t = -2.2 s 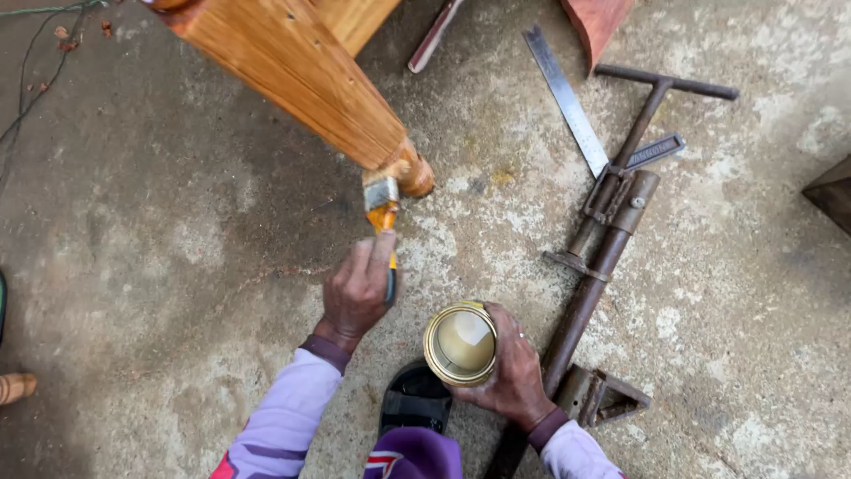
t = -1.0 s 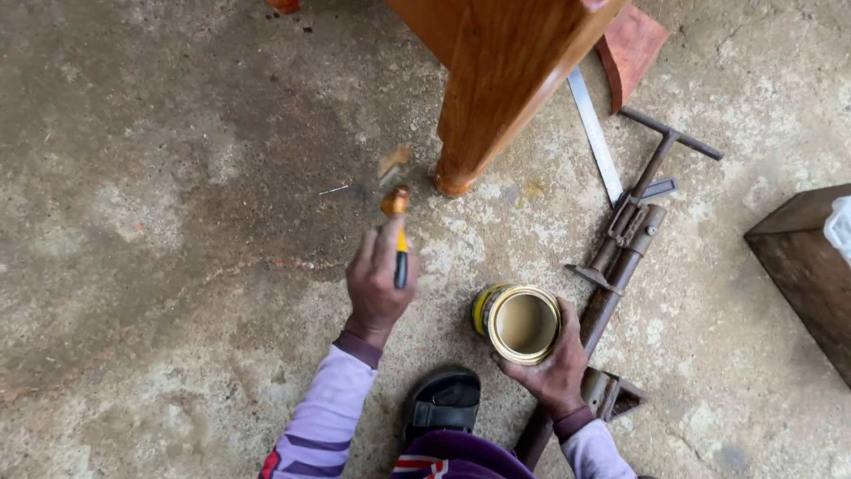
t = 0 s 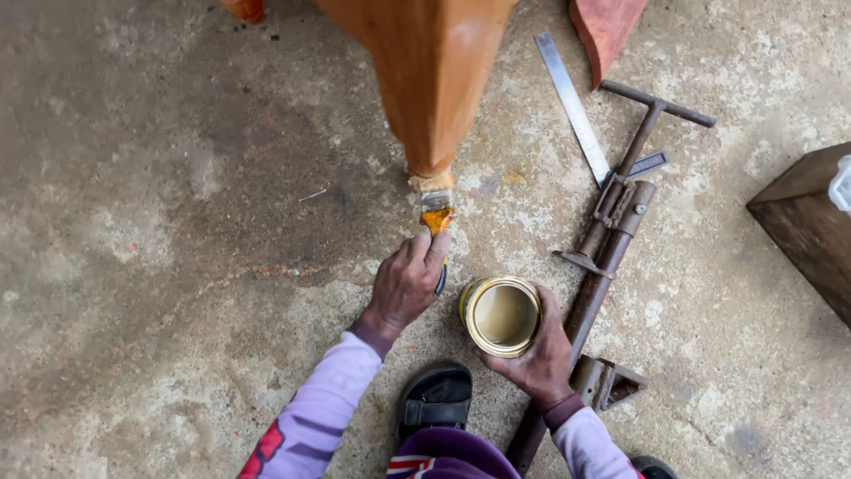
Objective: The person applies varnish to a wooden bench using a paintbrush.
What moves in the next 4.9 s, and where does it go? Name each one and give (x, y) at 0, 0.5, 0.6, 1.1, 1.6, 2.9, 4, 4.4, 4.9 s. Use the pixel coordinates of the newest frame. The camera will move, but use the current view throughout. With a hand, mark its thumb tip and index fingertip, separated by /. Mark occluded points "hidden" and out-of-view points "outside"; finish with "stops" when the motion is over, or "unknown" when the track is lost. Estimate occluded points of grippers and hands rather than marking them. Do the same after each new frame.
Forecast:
paintbrush with yellow and black handle: (436, 224) (470, 215) (464, 213) (487, 220) (505, 243) (495, 230) (484, 225) (507, 183) (481, 191)
open tin can of varnish: (501, 315) (505, 315) (505, 316) (518, 316) (714, 326) (728, 227) (732, 227) (739, 226) (738, 219)
left hand: (435, 258)/(446, 226) (467, 249)/(480, 222) (461, 241)/(474, 224) (487, 258)/(495, 220) (508, 278)/(510, 249) (508, 258)/(504, 229) (500, 249)/(490, 228) (524, 199)/(513, 185) (506, 192)/(495, 197)
right hand: (483, 348)/(539, 284) (484, 350)/(546, 284) (483, 352)/(549, 286) (494, 356)/(552, 282) (705, 402)/(733, 271) (726, 270)/(746, 172) (728, 270)/(753, 182) (733, 268)/(760, 182) (733, 260)/(758, 176)

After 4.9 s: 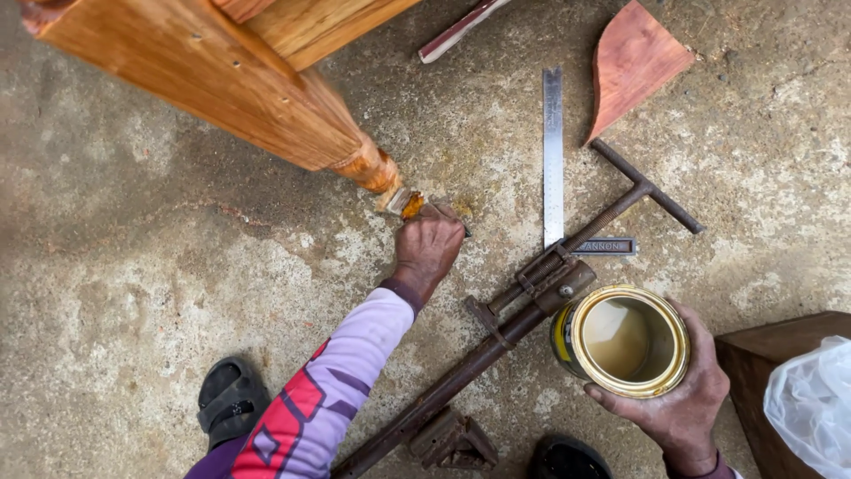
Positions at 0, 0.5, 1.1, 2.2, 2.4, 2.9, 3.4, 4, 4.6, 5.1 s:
paintbrush with yellow and black handle: (416, 208) (475, 145) (427, 151) (424, 179) (422, 179) (429, 187) (425, 191) (407, 213) (420, 171) (412, 164)
open tin can of varnish: (624, 342) (615, 356) (631, 374) stops
left hand: (440, 217)/(431, 218) (462, 135)/(454, 144) (444, 138)/(442, 133) (446, 171)/(440, 170) (449, 165)/(444, 164) (450, 175)/(446, 177) (444, 177)/(442, 179) (430, 200)/(427, 201) (444, 154)/(441, 153) (427, 148)/(424, 143)
right hand: (593, 384)/(675, 303) (590, 400)/(660, 321) (594, 403)/(667, 335) (599, 406)/(662, 334) stops

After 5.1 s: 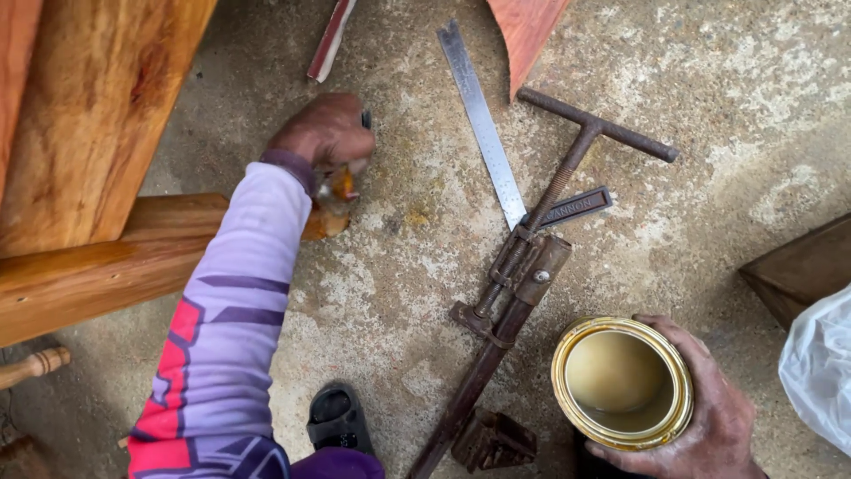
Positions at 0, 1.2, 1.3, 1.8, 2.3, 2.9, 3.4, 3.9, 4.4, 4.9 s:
paintbrush with yellow and black handle: (344, 182) (312, 173) (316, 166) (335, 171) (324, 174) (335, 174) (331, 173) (343, 185) (261, 265) outside
open tin can of varnish: (621, 383) (621, 374) (620, 376) (619, 375) (621, 374) (620, 386) (613, 386) (594, 363) (567, 362) (543, 374)
left hand: (348, 161)/(350, 150) (334, 134)/(314, 121) (320, 137)/(314, 124) (336, 149)/(330, 144) (333, 148)/(335, 148) (347, 138)/(339, 128) (349, 141)/(347, 140) (325, 198)/(327, 205) (261, 267)/(255, 265) outside
right hand: (590, 429)/(655, 319) (595, 421)/(654, 313) (595, 421)/(655, 313) (592, 421)/(651, 313) (590, 424)/(648, 310) (589, 432)/(649, 319) (585, 431)/(640, 324) (571, 420)/(635, 311) (544, 415)/(607, 308) (523, 416)/(577, 326)

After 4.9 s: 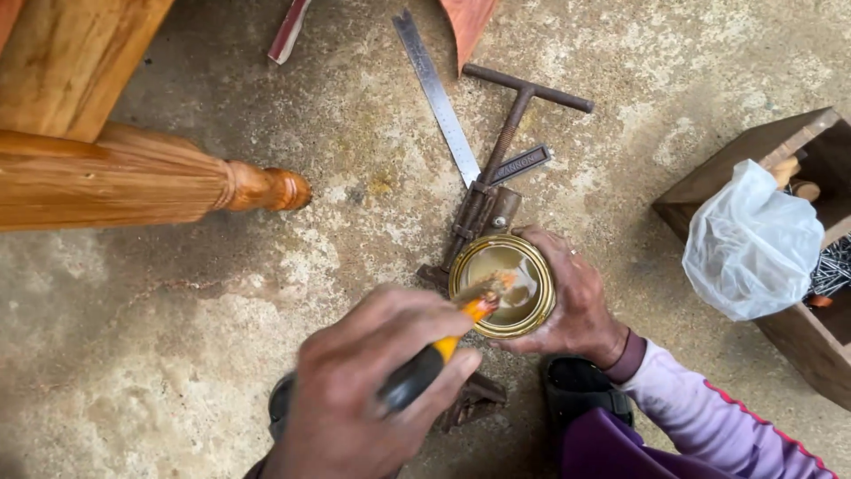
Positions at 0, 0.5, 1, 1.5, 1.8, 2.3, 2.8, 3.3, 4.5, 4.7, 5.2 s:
paintbrush with yellow and black handle: (465, 319) (491, 274) (481, 266) (441, 285) (445, 281) (432, 288) (427, 286) (451, 288) (271, 156) (289, 146) hidden
open tin can of varnish: (501, 286) (504, 280) (500, 279) (500, 271) (500, 270) (503, 270) (506, 274) (508, 265) (551, 257) (557, 254) (559, 256)
left hand: (474, 357)/(466, 318) (501, 300)/(491, 277) (489, 289)/(478, 269) (421, 284)/(421, 279) (397, 279)/(404, 271) (402, 320)/(401, 302) (401, 328)/(392, 304) (447, 326)/(434, 313) (276, 136)/(277, 135) (293, 114)/(292, 126) (278, 118)/(274, 130)
right hand: (490, 334)/(522, 233) (490, 324)/(522, 229) (487, 323)/(521, 227) (487, 318)/(522, 221) (487, 318)/(525, 220) (491, 321)/(528, 217) (495, 329)/(529, 216) (499, 322)/(531, 212) (533, 295)/(573, 201) (535, 288)/(576, 200) (542, 293)/(584, 204)

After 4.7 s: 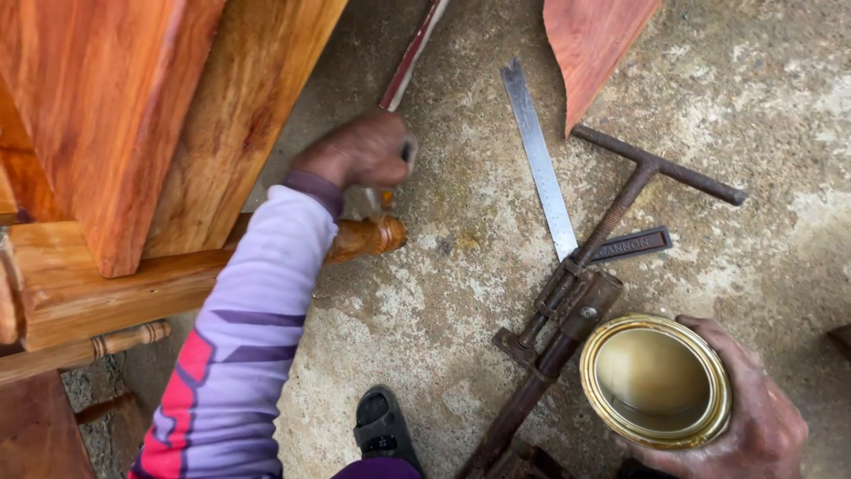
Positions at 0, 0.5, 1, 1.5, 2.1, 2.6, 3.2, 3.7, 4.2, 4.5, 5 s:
paintbrush with yellow and black handle: (387, 196) hidden hidden hidden (346, 291) (353, 257) (372, 194) (408, 113) (405, 92) (404, 92) (443, 201)
open tin can of varnish: (654, 381) (660, 376) (658, 386) (655, 390) (660, 390) (659, 377) (657, 372) (673, 378) (677, 384) (677, 382) (683, 387)
left hand: (394, 165)/(392, 176) (376, 179)/(371, 192) (367, 157)/(365, 148) (401, 174)/(389, 179) (374, 332)/(374, 333) (384, 284)/(380, 274) (406, 201)/(392, 198) (385, 126)/(376, 114) (402, 116)/(392, 103) (406, 118)/(398, 114) (427, 207)/(432, 210)
right hand: (618, 410)/(696, 322) (628, 411)/(709, 323) (627, 420)/(708, 334) (624, 422)/(700, 334) (624, 431)/(709, 346) (629, 421)/(708, 336) (629, 422)/(714, 334) (636, 419)/(729, 331) (644, 421)/(728, 332) (642, 422)/(724, 331) (644, 428)/(726, 335)

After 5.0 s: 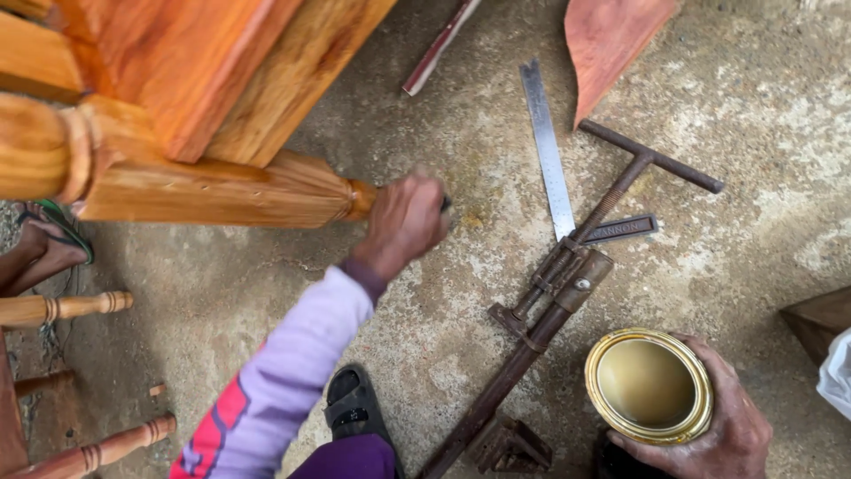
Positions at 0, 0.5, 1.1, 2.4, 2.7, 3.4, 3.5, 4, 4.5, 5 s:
paintbrush with yellow and black handle: (444, 205) (377, 260) (269, 299) (41, 296) (202, 287) (107, 320) (67, 341) (15, 402) (250, 292) (353, 292)
open tin can of varnish: (649, 385) (647, 381) (688, 309) hidden (632, 286) (605, 333) (595, 362) (651, 392) (623, 199) (567, 191)
left hand: (429, 209)/(432, 213) (398, 294)/(398, 282) (320, 329)/(300, 323) (159, 318)/(127, 314) (264, 318)/(246, 305) (183, 352)/(169, 358) (147, 381)/(127, 379) (73, 417)/(32, 423) (280, 327)/(264, 307) (390, 308)/(367, 299)
right hand: (613, 423)/(687, 338) (618, 412)/(695, 338) (733, 301)/(734, 265) unknown

